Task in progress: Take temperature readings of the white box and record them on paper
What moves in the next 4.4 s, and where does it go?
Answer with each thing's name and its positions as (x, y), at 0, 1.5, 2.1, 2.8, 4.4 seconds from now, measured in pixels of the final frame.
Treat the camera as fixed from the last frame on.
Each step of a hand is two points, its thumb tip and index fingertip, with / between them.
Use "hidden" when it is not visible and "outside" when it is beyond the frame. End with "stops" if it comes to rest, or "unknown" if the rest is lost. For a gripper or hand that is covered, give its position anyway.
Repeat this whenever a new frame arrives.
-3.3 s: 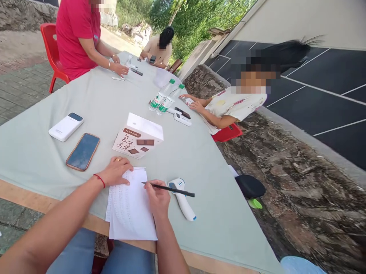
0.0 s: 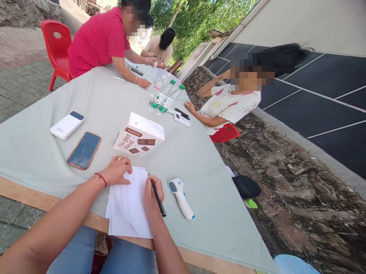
white and blue infrared thermometer: (181, 197) (158, 158) (149, 164) (141, 175) (182, 189)
black pen: (157, 196) (140, 188) stops
left hand: (128, 181)/(129, 175) (127, 157)/(121, 140) (124, 146)/(121, 139) (120, 150)/(121, 139) (119, 145)/(115, 135)
right hand: (148, 181)/(146, 179) (158, 153)/(155, 151) (141, 167)/(136, 172) (133, 178)/(129, 187) (166, 195)/(162, 188)

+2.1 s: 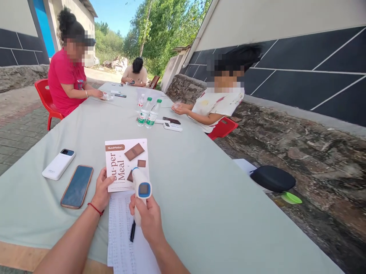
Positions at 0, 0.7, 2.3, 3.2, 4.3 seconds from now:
white and blue infrared thermometer: (141, 191) (133, 207) (175, 218) (189, 220) (189, 220)
black pen: (133, 228) (133, 228) (133, 228) (134, 220) (167, 212)
left hand: (115, 176)/(113, 167) (111, 181)/(112, 169) (115, 173)/(109, 164) (129, 203)/(129, 192) (116, 193)/(123, 185)
right hand: (135, 196)/(133, 202) (126, 213)/(126, 223) (159, 230)/(158, 219) (144, 210)/(136, 209) (148, 202)/(149, 200)

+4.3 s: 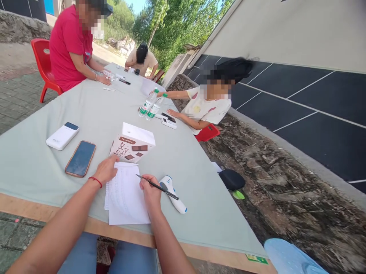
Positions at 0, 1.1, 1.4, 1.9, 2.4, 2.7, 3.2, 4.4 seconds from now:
black pen: (158, 187) (145, 180) stops
left hand: (113, 170)/(120, 164) (123, 181)/(122, 170) stops
right hand: (142, 179)/(142, 178) (132, 178)/(133, 181) stops

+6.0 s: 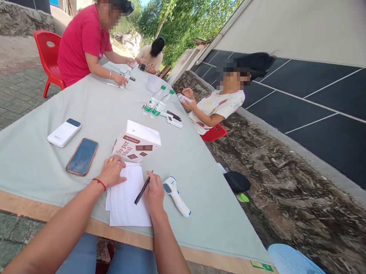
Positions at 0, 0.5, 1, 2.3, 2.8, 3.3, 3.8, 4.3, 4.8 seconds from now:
white Super Meal box: (137, 142) (133, 142) (131, 145) (133, 139) (132, 138) (117, 126) (123, 132) (128, 137) (130, 139)
white and blue infrared thermometer: (176, 196) (176, 196) (176, 196) (171, 156) (173, 157) (258, 172) (177, 185) (177, 195) (177, 195)
black pen: (144, 188) (144, 187) (144, 187) (144, 187) (144, 187) (144, 187) (144, 187) (144, 187) (179, 192)
left hand: (124, 179)/(124, 168) (117, 158)/(111, 142) (119, 157)/(111, 139) (125, 149)/(119, 138) (127, 151)/(120, 138) (115, 140)/(111, 134) unknown
right hand: (149, 181)/(144, 172) (140, 161)/(142, 153) (152, 171)/(155, 162) (149, 160)/(145, 166) (149, 158)/(145, 164) (176, 169)/(163, 165) (171, 189)/(175, 184) (156, 192)/(147, 190) (162, 187)/(162, 188)

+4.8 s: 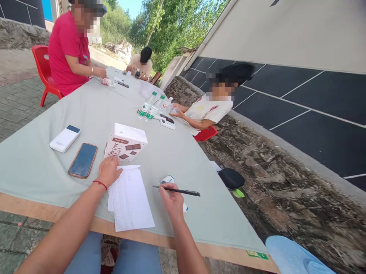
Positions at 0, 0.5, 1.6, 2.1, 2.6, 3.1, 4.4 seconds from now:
black pen: (177, 190) (150, 177) (146, 181) (146, 181) stops
left hand: (118, 166)/(117, 166) (114, 165)/(120, 166) (124, 177)/(126, 174) stops
right hand: (161, 186)/(161, 187) (135, 177)/(135, 177) (131, 179)/(131, 180) (132, 179)/(132, 180) (132, 179)/(132, 180) (134, 179)/(134, 180) (135, 178)/(136, 180)

